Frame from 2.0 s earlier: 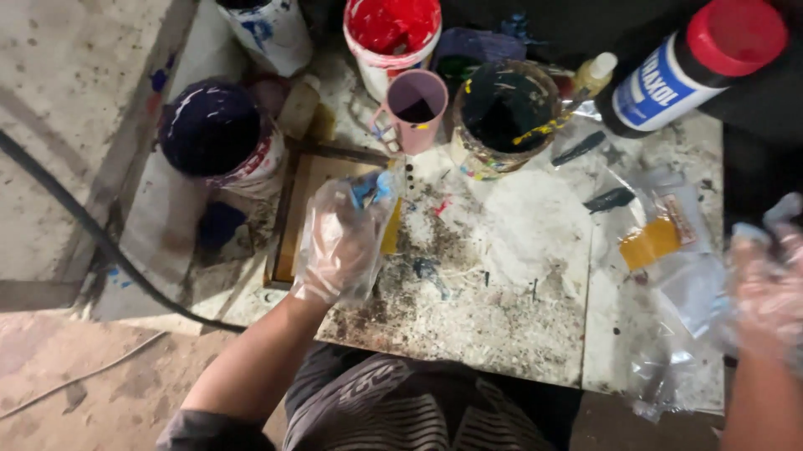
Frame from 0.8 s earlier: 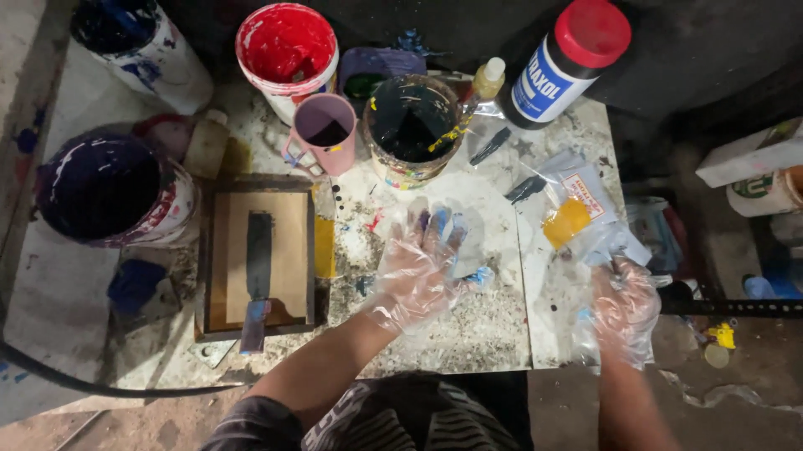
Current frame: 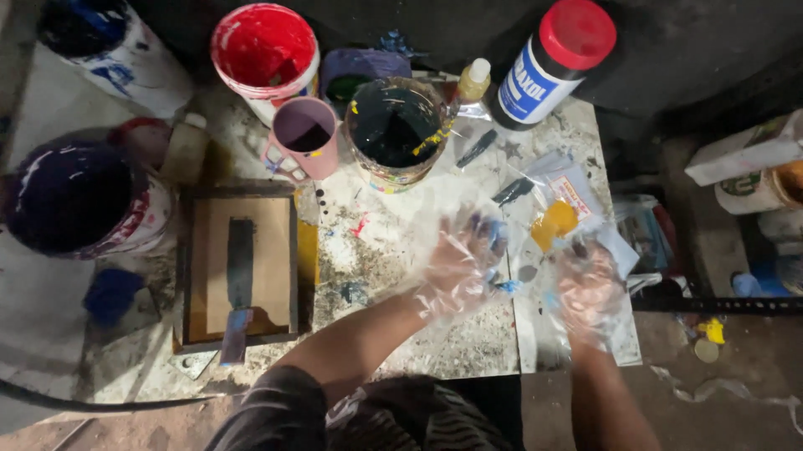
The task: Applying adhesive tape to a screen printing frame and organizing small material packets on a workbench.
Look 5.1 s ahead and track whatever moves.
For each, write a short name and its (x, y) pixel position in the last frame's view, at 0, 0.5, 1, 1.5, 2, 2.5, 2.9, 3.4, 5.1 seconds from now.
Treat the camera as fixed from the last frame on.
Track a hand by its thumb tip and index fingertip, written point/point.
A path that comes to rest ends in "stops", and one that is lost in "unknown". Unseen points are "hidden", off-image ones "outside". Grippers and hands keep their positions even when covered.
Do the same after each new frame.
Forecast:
yellow adhesive tape strip: (553, 224) (550, 228) (550, 225) (541, 221) (541, 221) (525, 220) (521, 226) (510, 231) (537, 229)
clear plastic sheet with black ink marks: (497, 170) (497, 170) (497, 170) (497, 170) (497, 170) (477, 165) (470, 178) (466, 174) (472, 178)
left hand: (446, 222)/(476, 215) (480, 219)/(498, 217) (446, 225)/(473, 218) (439, 240)/(471, 231) (436, 236)/(457, 228) (441, 233)/(460, 224) (440, 232)/(462, 220) (423, 232)/(447, 214) (479, 240)/(477, 212)
right hand: (592, 260)/(581, 248) (578, 247)/(593, 238) (558, 236)/(572, 230) (561, 254)/(559, 255) (561, 243)/(571, 239) (545, 229)/(543, 228) (555, 241)/(552, 244) (525, 266)/(527, 254) (560, 236)/(568, 248)

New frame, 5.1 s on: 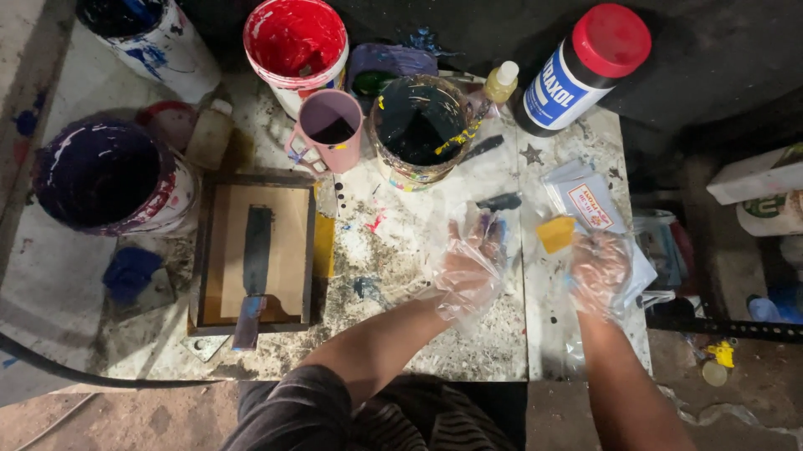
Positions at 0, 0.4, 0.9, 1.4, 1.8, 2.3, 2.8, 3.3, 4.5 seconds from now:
yellow adhesive tape strip: (556, 233) (578, 234) (635, 213) (540, 246) (550, 244) (531, 272) (529, 250) (510, 267) (507, 259)
left hand: (496, 240)/(496, 212) (458, 223)/(484, 213) (449, 217)/(478, 204) (450, 219)/(501, 217) (456, 213)/(496, 222) (478, 237)/(463, 190) (435, 238)/(454, 232) (437, 233)/(453, 235) (449, 244)/(497, 252)
right hand: (580, 241)/(587, 254) (606, 241)/(607, 247) (681, 227)/(679, 233) (557, 256)/(571, 252) (562, 254)/(574, 254) (569, 297)/(560, 285) (545, 275)/(549, 278) (528, 300)/(535, 296) (538, 298)/(529, 292)

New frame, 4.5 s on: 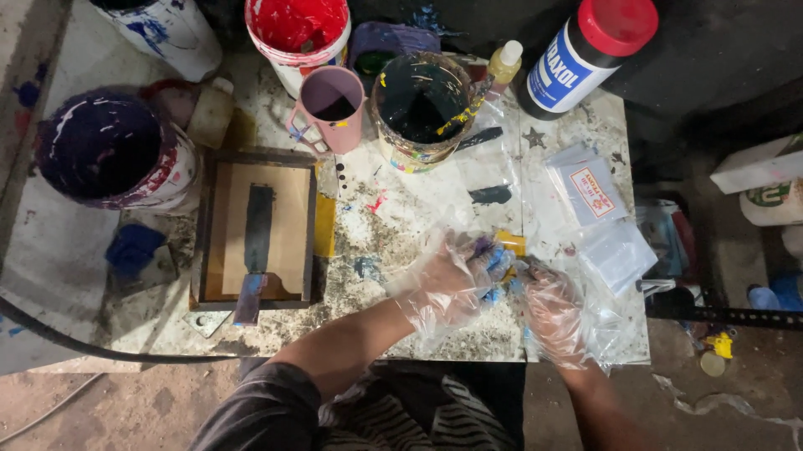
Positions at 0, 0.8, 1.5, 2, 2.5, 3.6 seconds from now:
yellow adhesive tape strip: (509, 248) (513, 258) (525, 256) (516, 248) (511, 251) (521, 241)
left hand: (453, 232)/(501, 239) (458, 228)/(494, 239) (468, 231)/(482, 228) (465, 201)/(488, 196) (448, 215)/(476, 213) (466, 225)/(502, 227)
right hand: (541, 288)/(531, 282) (529, 295)/(525, 268) (558, 265)/(564, 258) (547, 273)/(548, 267) (559, 281)/(540, 282) (556, 278)/(562, 287)

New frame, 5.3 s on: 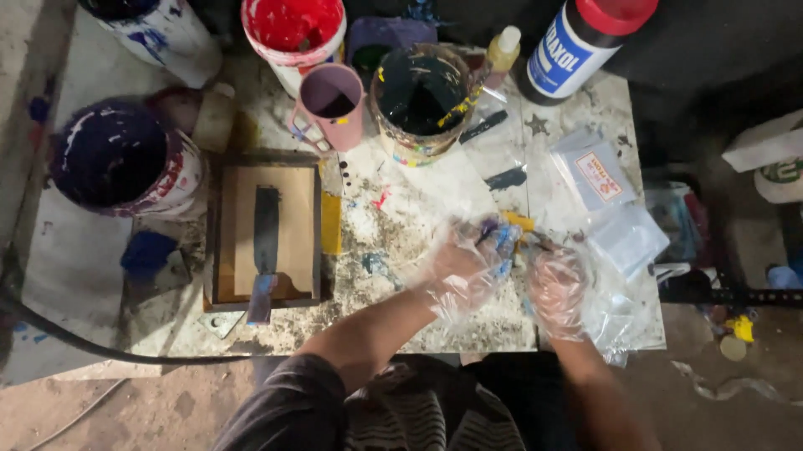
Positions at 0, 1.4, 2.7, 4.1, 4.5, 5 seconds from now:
yellow adhesive tape strip: (518, 223) (538, 245) (541, 232) (520, 219) (515, 222) (522, 247)
left hand: (467, 229)/(469, 240) (496, 259)/(504, 232) (440, 244)/(459, 216) (467, 221)/(490, 222) (473, 232)/(488, 242) (442, 225)/(468, 210)
right hand: (546, 256)/(549, 259) (572, 262)/(575, 246) (568, 248)/(571, 249) (572, 245)/(544, 238) (545, 265)/(538, 255) (541, 259)/(546, 253)

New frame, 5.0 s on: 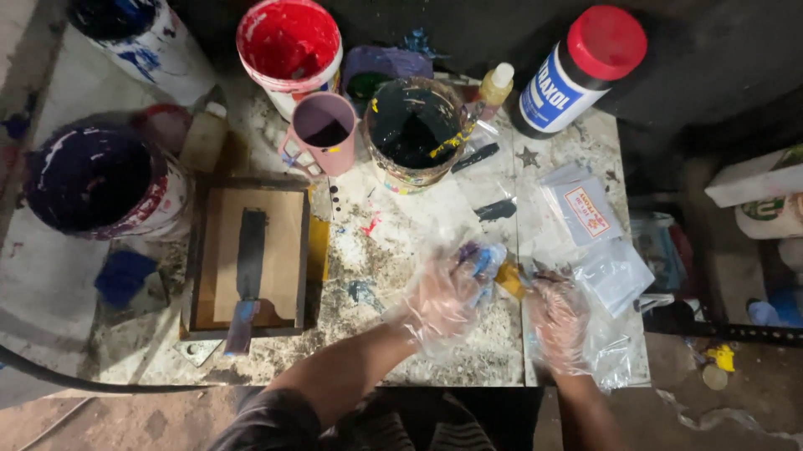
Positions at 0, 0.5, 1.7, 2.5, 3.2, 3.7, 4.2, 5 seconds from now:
yellow adhesive tape strip: (509, 278) (509, 279) (507, 296) (501, 304) (496, 304) (505, 305) (519, 293) (533, 261)
clear plastic sheet with black ink marks: (487, 184) (487, 184) (487, 184) (503, 147) (515, 131) (521, 127) stops
left hand: (431, 252)/(457, 238) (470, 257)/(482, 247) (497, 282)/(502, 273) (442, 272)/(469, 260) (430, 285)/(454, 252) (475, 277)/(486, 269) (463, 228)/(501, 243) (417, 225)/(450, 215)
right hand: (527, 290)/(533, 284) (520, 272)/(529, 271) (567, 202)/(560, 206) (566, 167)/(571, 172) (566, 137)/(567, 98) (671, 139)/(677, 138) (606, 317)/(547, 288) (563, 269)/(563, 254)

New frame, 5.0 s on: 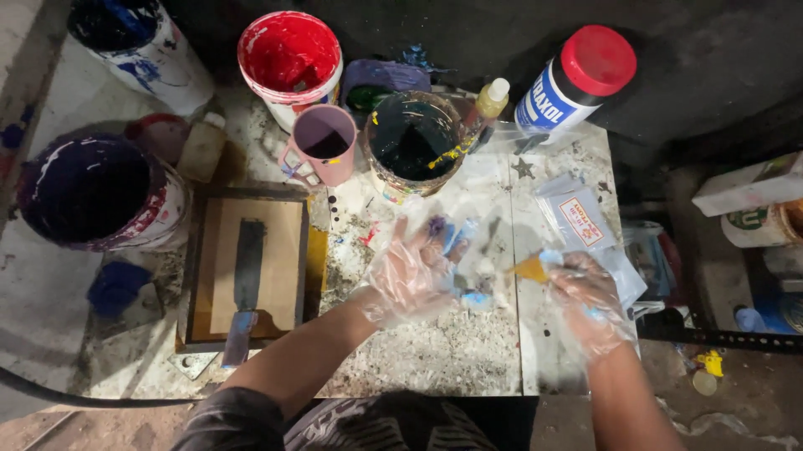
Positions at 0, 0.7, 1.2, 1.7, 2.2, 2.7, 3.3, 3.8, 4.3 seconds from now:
yellow adhesive tape strip: (529, 268) (503, 250) (507, 247) (500, 254) (501, 249) (506, 261) stops
left hand: (417, 234)/(451, 224) (373, 240)/(381, 251) (402, 289)/(430, 273) (422, 254)/(447, 285) (447, 231)/(475, 236) (450, 264)/(492, 254) (440, 258)/(481, 251) (494, 317)/(503, 277) (510, 321)/(508, 283)
right hand: (560, 277)/(559, 261) (539, 279)/(537, 269) (515, 265)/(527, 269) (505, 270)/(512, 278) (516, 276)/(518, 283) (530, 289)/(529, 301) (533, 212)/(537, 218) (531, 206)/(535, 211) (499, 204)/(512, 206)

